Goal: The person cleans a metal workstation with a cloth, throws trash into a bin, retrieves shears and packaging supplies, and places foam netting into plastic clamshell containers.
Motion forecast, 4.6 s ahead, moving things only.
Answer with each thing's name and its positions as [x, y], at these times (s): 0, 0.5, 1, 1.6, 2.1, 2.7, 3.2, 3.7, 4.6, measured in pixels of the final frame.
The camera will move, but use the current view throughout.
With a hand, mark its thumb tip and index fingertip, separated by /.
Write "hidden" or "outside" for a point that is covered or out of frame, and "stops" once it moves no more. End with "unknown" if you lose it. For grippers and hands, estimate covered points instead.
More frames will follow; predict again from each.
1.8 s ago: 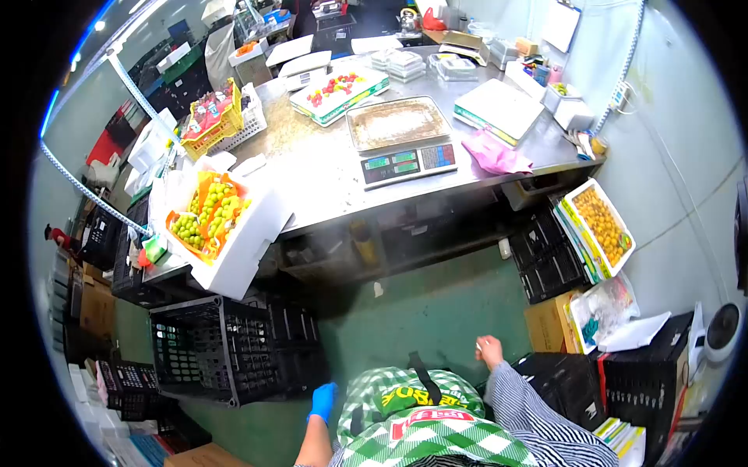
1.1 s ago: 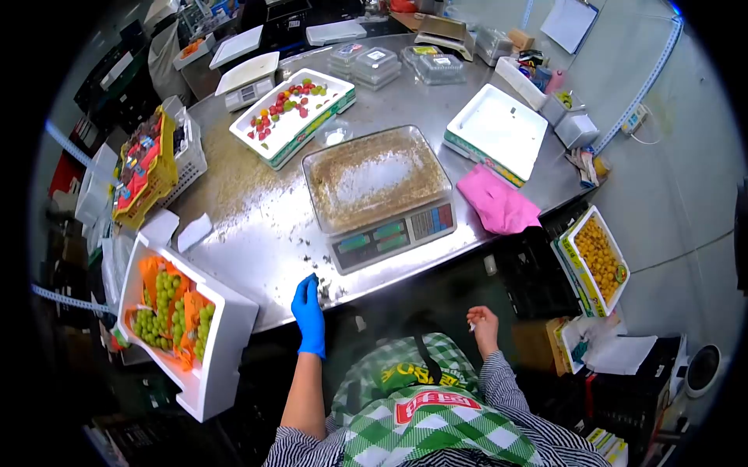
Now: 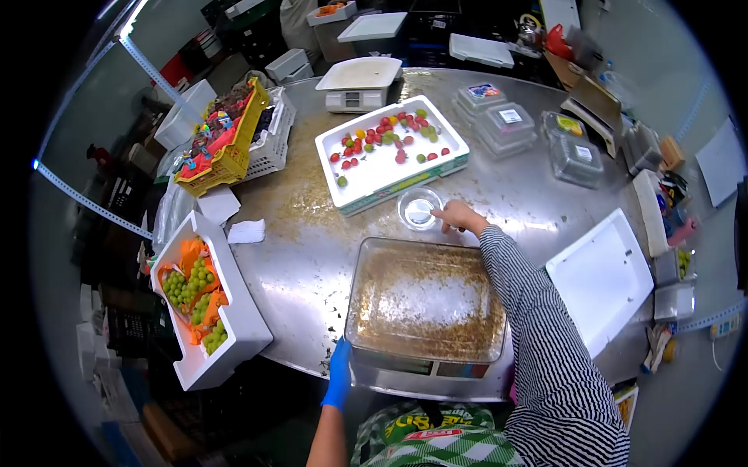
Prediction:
digital scale with stained steel pan: [425, 307] [425, 307] [448, 285] [453, 259] [458, 254] stops
round clear plastic container: [420, 209] [511, 212] [552, 294] [568, 263] [345, 382] [294, 292] stops
small crumpled white tissue: [534, 285] [524, 237] [530, 331] [544, 304] hidden hidden hidden hidden hidden
left hand: [340, 342]/[349, 336] [348, 344]/[357, 336] [373, 331]/[383, 319] [377, 329]/[358, 309] [328, 406]/[303, 380] [274, 327]/[280, 323] [321, 371]/[337, 370] [328, 372]/[345, 371] [339, 391]/[343, 393]
right hand: [434, 214]/[445, 221] [522, 219]/[518, 219] [539, 309]/[535, 307] [549, 279]/[546, 280] [355, 385]/[362, 385] [329, 306]/[325, 300] [320, 378]/[308, 374] [365, 361]/[354, 348] [338, 407]/[325, 400]

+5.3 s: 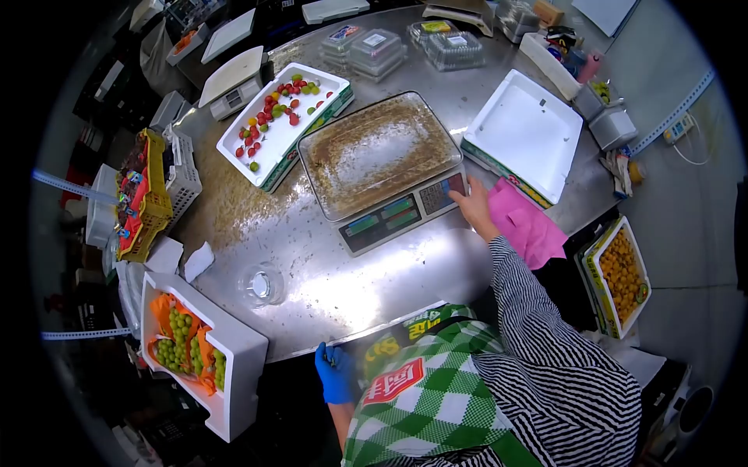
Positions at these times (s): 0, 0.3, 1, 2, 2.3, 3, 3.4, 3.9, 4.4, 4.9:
round clear plastic container: [263, 284] [263, 284] [263, 284] [263, 284] [263, 284] [263, 284] [261, 265] [183, 278] [176, 405] outside
left hand: [323, 343]/[328, 362] [327, 351]/[333, 368] [334, 374]/[343, 388] [343, 409]/[353, 415] [325, 421]/[335, 430] outside outside outside outside outside
right hand: [451, 193]/[468, 175] [449, 191]/[466, 176] [459, 187]/[467, 177] [343, 391]/[324, 398] [333, 409]/[317, 415] [261, 349]/[256, 340] [275, 265]/[281, 263] [193, 273]/[195, 276] [172, 399]/[170, 396] outside

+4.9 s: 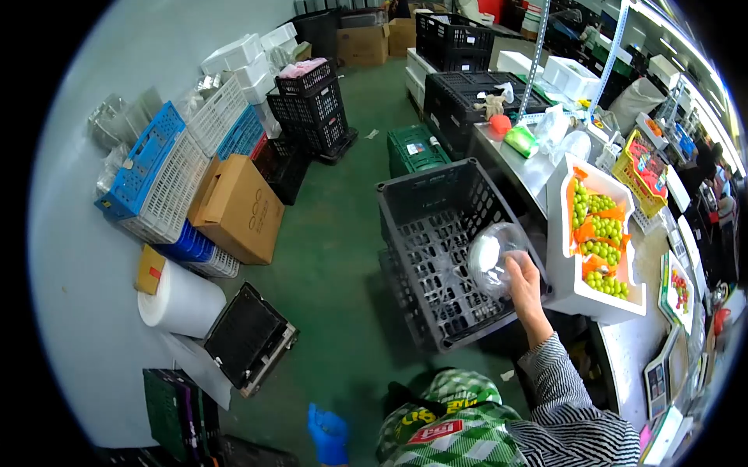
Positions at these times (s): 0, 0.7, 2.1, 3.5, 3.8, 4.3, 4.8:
round clear plastic container: [498, 258] [379, 159] [474, 104] hidden hidden hidden hidden
left hand: [310, 405]/[317, 423] [250, 251]/[246, 266] [328, 89]/[323, 90] [339, 52]/[342, 54] [331, 62]/[326, 63] [326, 57]/[320, 60] [306, 63]/[303, 65]
right hand: [511, 260]/[505, 258] [383, 160]/[379, 163] [484, 104]/[490, 104] [354, 39]/[350, 37] [368, 45]/[366, 44] [380, 46]/[379, 47] [380, 78]/[380, 80]

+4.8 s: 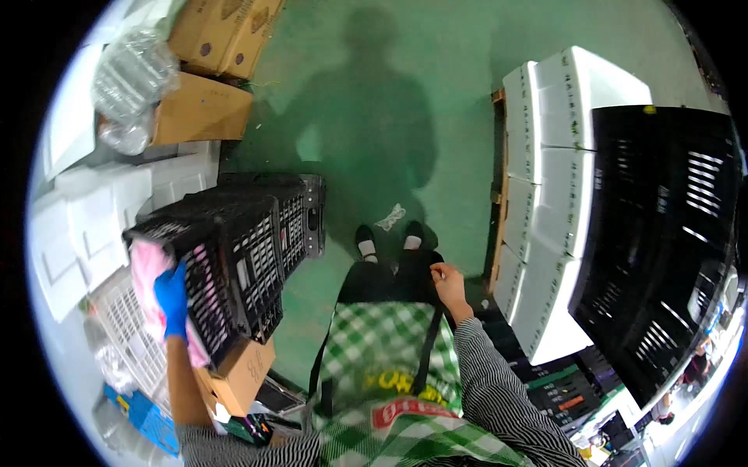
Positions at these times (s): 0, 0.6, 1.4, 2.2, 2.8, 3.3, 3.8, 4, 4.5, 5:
small crumpled white tissue: hidden hidden hidden hidden hidden hidden [80, 124] [102, 231] [213, 376] [324, 458]
translucent plastic scrap: [392, 217] [384, 225] [307, 124] hidden hidden hidden hidden hidden hidden hidden
left hand: [180, 266]/[180, 279] [171, 273]/[172, 282] [188, 267]/[188, 287] [129, 44]/[129, 46] unknown
right hand: [433, 270]/[432, 266] [394, 211]/[401, 213] [339, 113]/[345, 111] unknown

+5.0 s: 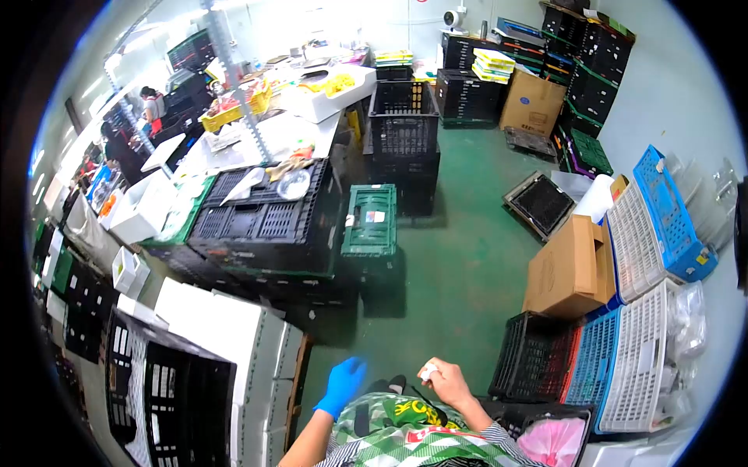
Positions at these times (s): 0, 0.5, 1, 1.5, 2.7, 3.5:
small crumpled white tissue: [428, 371] [510, 241] [495, 129] [503, 93] [424, 20] [397, 61]
left hand: [366, 365]/[363, 360] [452, 237]/[445, 237] [465, 154]/[460, 157] [471, 89]/[469, 90] [406, 88]/[405, 91] [383, 112]/[369, 112]
right hand: [433, 370]/[423, 373] [513, 242]/[507, 237] [497, 130]/[493, 129] [503, 93]/[500, 93] [426, 17]/[425, 17] [398, 61]/[396, 61]

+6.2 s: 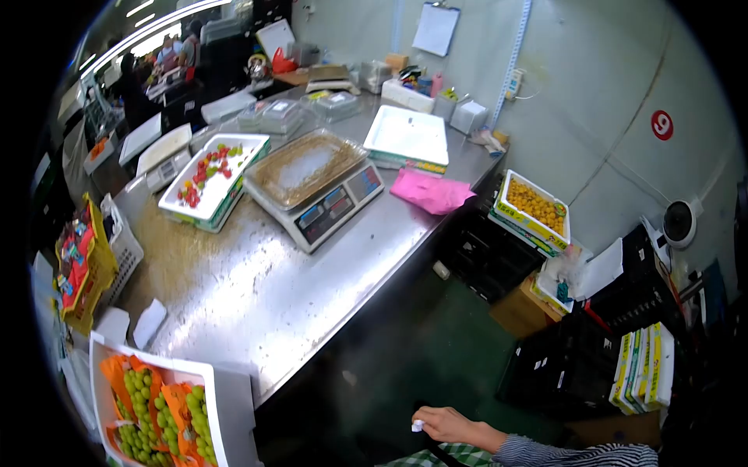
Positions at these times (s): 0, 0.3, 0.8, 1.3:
small crumpled white tissue: [417, 426] [386, 443] [381, 439] [336, 321]
right hand: [424, 423]/[417, 421] [391, 440]/[384, 440] [385, 434]/[377, 435] [342, 318]/[331, 317]

